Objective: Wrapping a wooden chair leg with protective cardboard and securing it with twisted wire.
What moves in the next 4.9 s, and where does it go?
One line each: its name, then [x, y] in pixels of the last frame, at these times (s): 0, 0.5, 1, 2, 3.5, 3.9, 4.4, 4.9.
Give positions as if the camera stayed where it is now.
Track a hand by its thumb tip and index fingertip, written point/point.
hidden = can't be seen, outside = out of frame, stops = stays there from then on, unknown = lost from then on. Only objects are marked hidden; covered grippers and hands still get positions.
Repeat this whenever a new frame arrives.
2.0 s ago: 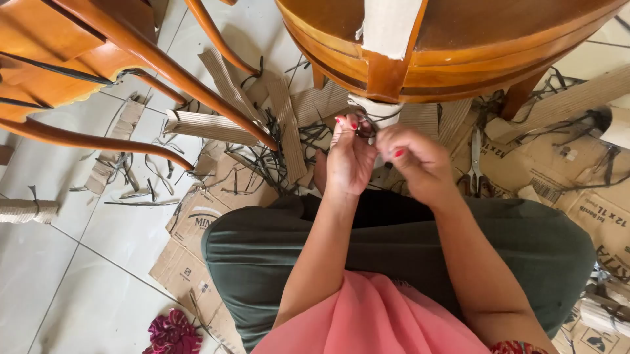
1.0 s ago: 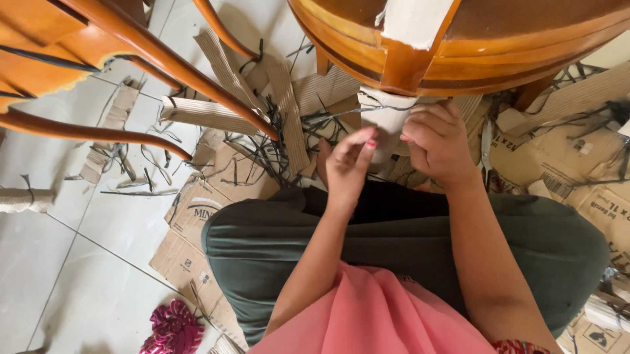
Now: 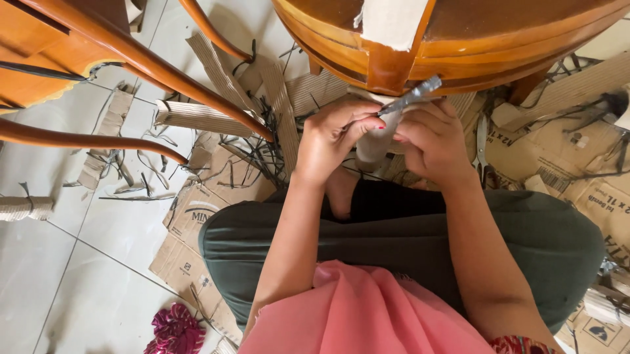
black plastic tie string: [392, 106] [365, 129] [379, 118] [379, 125] [387, 124] stops
left hand: [386, 120]/[383, 107] [376, 121]/[386, 120] [372, 117]/[375, 117] [377, 138]/[345, 110] [379, 191]/[378, 187] [378, 195]/[385, 191] [379, 195]/[372, 177] [375, 183]/[384, 190]
right hand: [401, 129]/[396, 134] [381, 148]/[379, 147] [393, 119]/[387, 114] [380, 131]/[382, 124] [442, 161]/[443, 156] [415, 169]/[415, 172] [405, 175]/[404, 169] [438, 142]/[432, 144]

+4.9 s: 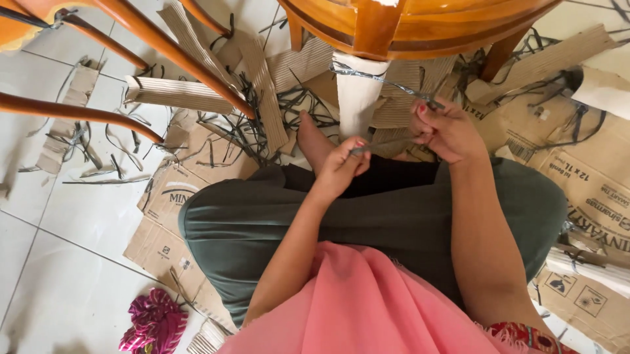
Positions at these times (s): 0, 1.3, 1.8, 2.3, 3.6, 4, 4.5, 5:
black plastic tie string: [386, 140] [381, 115] [399, 87] [337, 97] [369, 123] [370, 123] [356, 120] [353, 116]
left hand: [361, 148]/[370, 155] [324, 128]/[333, 145] [317, 114]/[322, 123] [319, 86]/[323, 77] [367, 122]/[371, 116] [369, 123]/[364, 117] [364, 119]/[368, 123] [353, 101]/[354, 99]
right hand: [420, 107]/[414, 110] [445, 122]/[439, 127] [453, 92]/[442, 99] [384, 91]/[387, 100] [367, 137]/[373, 142] [364, 135]/[370, 142] [367, 123]/[365, 121] [369, 127]/[364, 130]

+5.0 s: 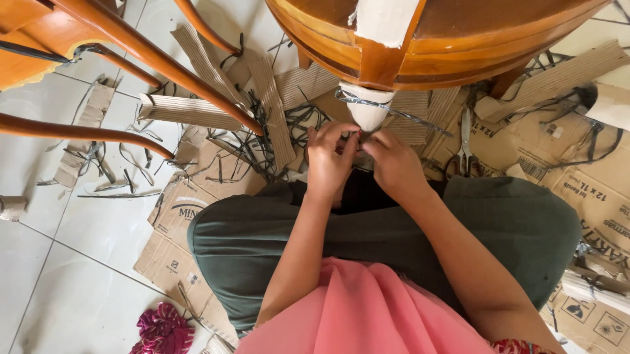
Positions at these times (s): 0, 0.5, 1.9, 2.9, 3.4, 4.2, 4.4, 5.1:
black plastic tie string: [356, 140] [356, 148] [363, 133] [368, 128] [358, 136] [362, 135] [358, 134] [357, 133]
left hand: [356, 127]/[357, 125] [364, 152]/[367, 167] [334, 127]/[346, 136] [359, 139]/[367, 133] [359, 132]/[366, 131] [358, 133]/[362, 132] [355, 131]/[356, 132] [353, 143]/[343, 112]
right hand: [373, 148]/[368, 151] [368, 151]/[362, 152] [385, 148]/[381, 151] [384, 144]/[382, 149] [365, 147]/[358, 146] [375, 138]/[368, 134] [369, 140]/[362, 134] [370, 135]/[360, 130]

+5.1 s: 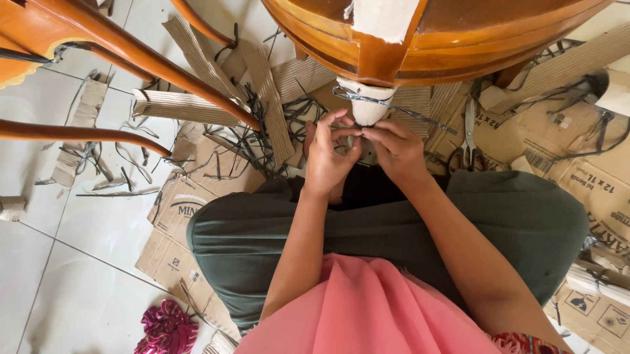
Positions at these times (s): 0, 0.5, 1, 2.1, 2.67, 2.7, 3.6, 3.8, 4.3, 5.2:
black plastic tie string: hidden hidden hidden hidden hidden hidden hidden hidden [347, 181] [338, 191]
left hand: [355, 141]/[344, 109] [359, 137]/[337, 112] [359, 137]/[340, 118] [345, 125]/[325, 134] [346, 189]/[352, 179] [346, 192]/[353, 181] [339, 204]/[337, 172] [344, 212]/[339, 180] [361, 202]/[367, 197] [333, 195]/[333, 180]
right hand: [372, 132]/[362, 127] [365, 137]/[368, 132] [366, 136]/[367, 132] [382, 126]/[379, 125] [379, 171]/[385, 171] [375, 169]/[383, 170] [344, 180]/[364, 172] [345, 187]/[365, 178] [365, 226]/[374, 223] [339, 182]/[337, 175]

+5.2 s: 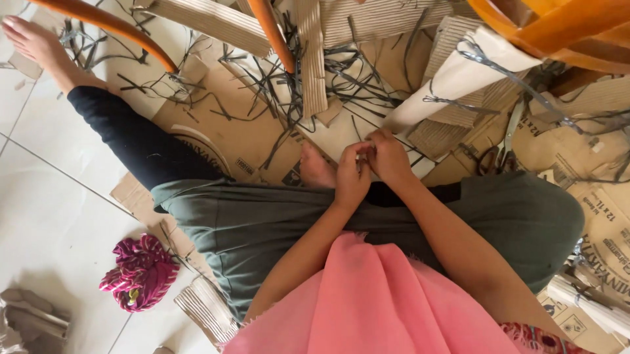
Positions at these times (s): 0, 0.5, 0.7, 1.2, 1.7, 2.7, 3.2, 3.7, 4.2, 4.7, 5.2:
black plastic tie string: [360, 157] [354, 164] [359, 162] [387, 144] [404, 146] [426, 146] [465, 92] [395, 104] [399, 137] [414, 129] [401, 132]
left hand: [362, 160]/[367, 144] [335, 158]/[332, 153] [338, 150]/[337, 142] [383, 154]/[394, 165] [392, 139]/[394, 151] [394, 148]/[399, 148] [378, 136]/[381, 123] [397, 96]/[403, 89] [405, 139]/[403, 138] [415, 133]/[424, 134] [408, 131]/[416, 130]
right hand: [369, 148]/[368, 139] [361, 131]/[363, 132] [364, 140]/[365, 139] [416, 126]/[415, 123] [414, 177]/[430, 144] [512, 130]/[500, 142] [502, 101]/[511, 92] [449, 111]/[443, 96] [422, 123]/[417, 123] [415, 139]/[414, 140] [411, 132]/[416, 130]

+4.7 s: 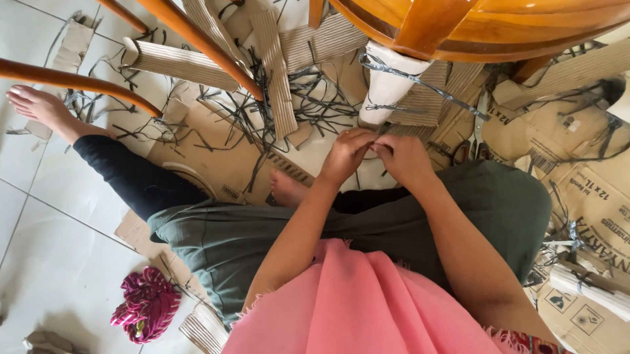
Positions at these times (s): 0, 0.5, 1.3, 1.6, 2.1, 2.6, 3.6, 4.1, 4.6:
black plastic tie string: [378, 136] [368, 140] [364, 141] [368, 147] [364, 144] [366, 132] [383, 137] [387, 125] [376, 131]
left hand: [373, 140]/[381, 140] [366, 138]/[373, 137] [356, 142]/[349, 128] [376, 158]/[380, 163] [375, 159]/[361, 135] [344, 134]/[351, 143] [380, 141]/[381, 132] [378, 133]/[384, 133] [370, 133]/[373, 132]
right hand: [374, 145]/[375, 146] [372, 139]/[377, 137] [371, 144]/[369, 145] [368, 143]/[369, 142] [369, 142]/[366, 139] [389, 127]/[383, 128] [391, 137]/[392, 136] [401, 125]/[405, 124] [380, 134]/[380, 128]

